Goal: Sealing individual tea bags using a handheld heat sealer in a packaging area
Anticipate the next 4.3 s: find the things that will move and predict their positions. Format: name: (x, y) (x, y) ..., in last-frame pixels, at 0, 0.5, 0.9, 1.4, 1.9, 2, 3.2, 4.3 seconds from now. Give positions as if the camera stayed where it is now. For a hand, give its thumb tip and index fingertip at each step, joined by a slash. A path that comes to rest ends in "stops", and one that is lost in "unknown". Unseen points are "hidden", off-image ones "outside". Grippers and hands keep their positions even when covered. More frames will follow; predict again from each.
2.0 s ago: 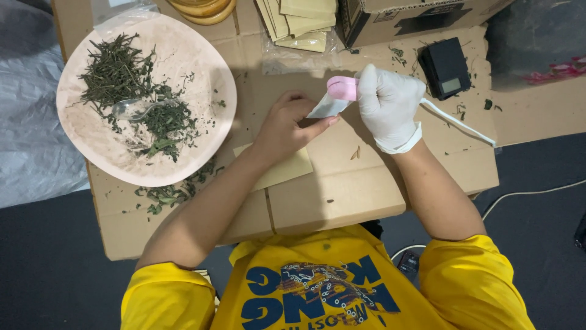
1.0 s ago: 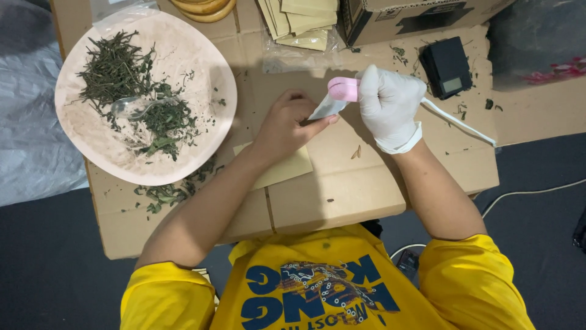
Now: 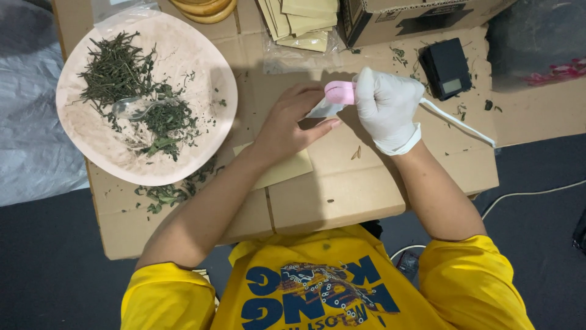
white tea bag: (325, 109) (323, 109) (323, 109) (322, 110) (313, 112) (313, 113) stops
left hand: (338, 124)/(332, 101) (336, 119)/(334, 101) (334, 117)/(333, 97) (331, 117)/(323, 83) (332, 113)/(325, 87) (332, 112)/(325, 87) (333, 114)/(324, 93) (334, 115)/(323, 95)
right hand: (362, 68)/(353, 97) (365, 70)/(360, 101) (362, 71)/(361, 104) (358, 71)/(360, 104) (349, 79)/(359, 105) (348, 80)/(359, 105) (344, 83)/(355, 110) (345, 82)/(353, 108)

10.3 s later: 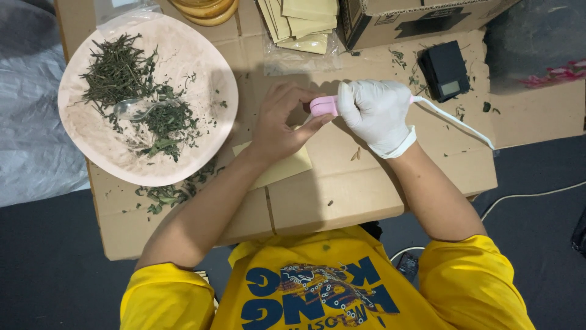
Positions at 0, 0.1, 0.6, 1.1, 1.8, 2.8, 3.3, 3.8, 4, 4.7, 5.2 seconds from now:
pink handheld heat sealer: (353, 105) (353, 105) (353, 104) (353, 104) (352, 104) (353, 105) (354, 100) (349, 94) stops
white tea bag: (311, 118) (311, 118) (312, 119) (312, 119) (311, 119) (311, 119) (326, 116) (331, 116) (332, 113) (323, 105) (321, 105)
left hand: (331, 117)/(321, 98) (332, 117)/(322, 98) (333, 118)/(322, 99) (333, 118)/(322, 98) (332, 117)/(321, 99) (332, 118)/(322, 98) (326, 110)/(321, 113) (329, 105)/(310, 130) (328, 105)/(311, 130) (320, 100)/(307, 121) (312, 92)/(311, 88)
right hand: (344, 83)/(356, 111) (344, 83)/(355, 110) (344, 84)/(354, 111) (344, 83)/(355, 110) (344, 83)/(355, 110) (344, 84)/(355, 111) (351, 79)/(358, 107) (358, 68)/(358, 100) (360, 65)/(354, 98) (355, 65)/(352, 96) (350, 71)/(360, 100)

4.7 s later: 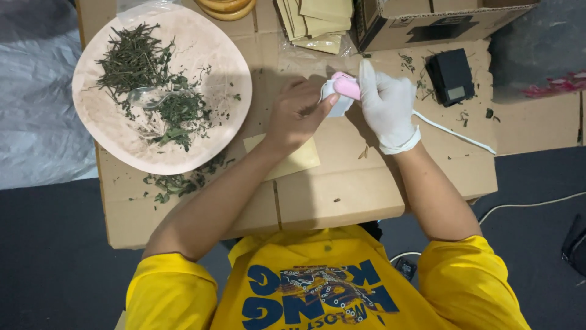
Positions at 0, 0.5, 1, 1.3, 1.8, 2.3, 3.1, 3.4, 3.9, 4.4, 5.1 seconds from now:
pink handheld heat sealer: (359, 90) (359, 94) (423, 61) (364, 89) (366, 95) stops
white tea bag: (336, 101) (335, 100) (306, 59) (311, 65) (308, 71) (329, 92) (336, 98) (336, 90) (332, 91) (334, 95) (342, 103)
left hand: (334, 95)/(319, 116) (327, 88)/(326, 84) (287, 71)/(286, 66) (288, 63)/(289, 62) (285, 63)/(287, 62) (309, 77)/(310, 75) (329, 94)/(323, 84) (326, 86)/(327, 75) (332, 95)/(335, 79) (335, 105)/(333, 89) (337, 113)/(337, 94)
right hand: (367, 66)/(362, 95) (362, 71)/(370, 100) (427, 40)/(413, 80) (326, 101)/(353, 73) (330, 96)/(347, 62) (327, 97)/(321, 79) (347, 82)/(345, 82) (346, 79)/(348, 84) (342, 86)/(343, 85) (347, 89)/(347, 85) (358, 97)/(353, 92)

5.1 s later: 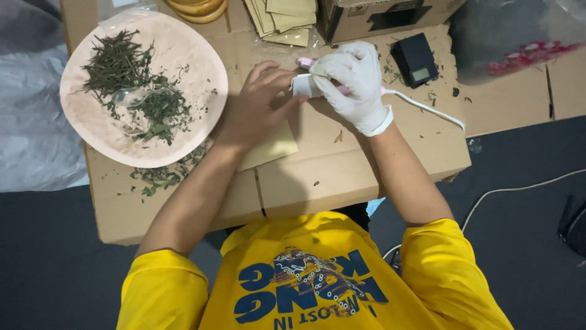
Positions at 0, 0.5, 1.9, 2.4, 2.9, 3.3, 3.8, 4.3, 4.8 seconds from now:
white tea bag: (306, 86) (308, 83) (297, 76) (296, 74) (301, 78) (303, 80) (307, 82) (317, 79) (312, 86)
kraft paper envelope: (263, 143) (263, 143) (263, 143) (263, 143) (263, 143) (263, 143) (263, 143) (265, 140) (280, 97)
left hand: (303, 96)/(304, 80) (296, 88)/(305, 70) (298, 83)/(296, 68) (290, 82)/(296, 66) (294, 83)/(298, 68) (300, 88)/(301, 72) (295, 90)/(293, 59) (292, 162)/(278, 116) (302, 122)/(286, 66)
right hand: (317, 77)/(314, 75) (320, 72)/(317, 70) (305, 73)/(304, 69) (297, 76)/(302, 69) (310, 74)/(308, 76) (313, 74)/(310, 75) (311, 71)/(304, 77) (326, 59)/(320, 63) (315, 74)/(310, 50)

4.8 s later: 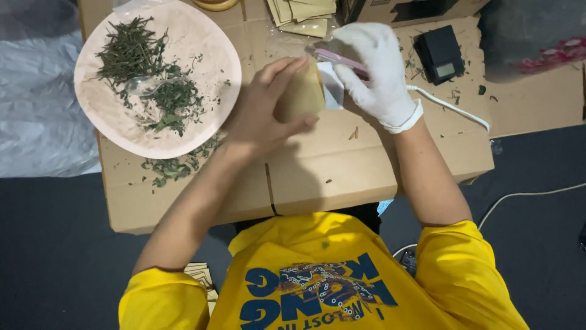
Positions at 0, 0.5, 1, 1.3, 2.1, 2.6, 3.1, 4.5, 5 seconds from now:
white tea bag: (331, 85) (331, 85) (331, 85) (331, 85) (326, 90) (329, 89) (342, 57) (324, 62) (322, 69)
kraft paper envelope: (295, 93) (292, 84) (293, 87) (293, 88) (282, 90) (283, 87) (287, 79) (285, 68) (288, 76)
left hand: (316, 120)/(302, 62) (315, 110)/(299, 53) (315, 116)/(304, 58) (317, 118)/(300, 54) (309, 113)/(289, 66) (307, 112)/(288, 64) (310, 97)/(288, 55) (306, 83)/(287, 41) (312, 95)/(298, 47)
right hand: (332, 71)/(328, 45) (334, 82)/(322, 82) (322, 87)/(315, 81) (321, 97)/(309, 51) (316, 90)/(324, 60) (324, 79)/(324, 70) (355, 39)/(350, 44) (332, 60)/(331, 54) (328, 70)/(330, 86)

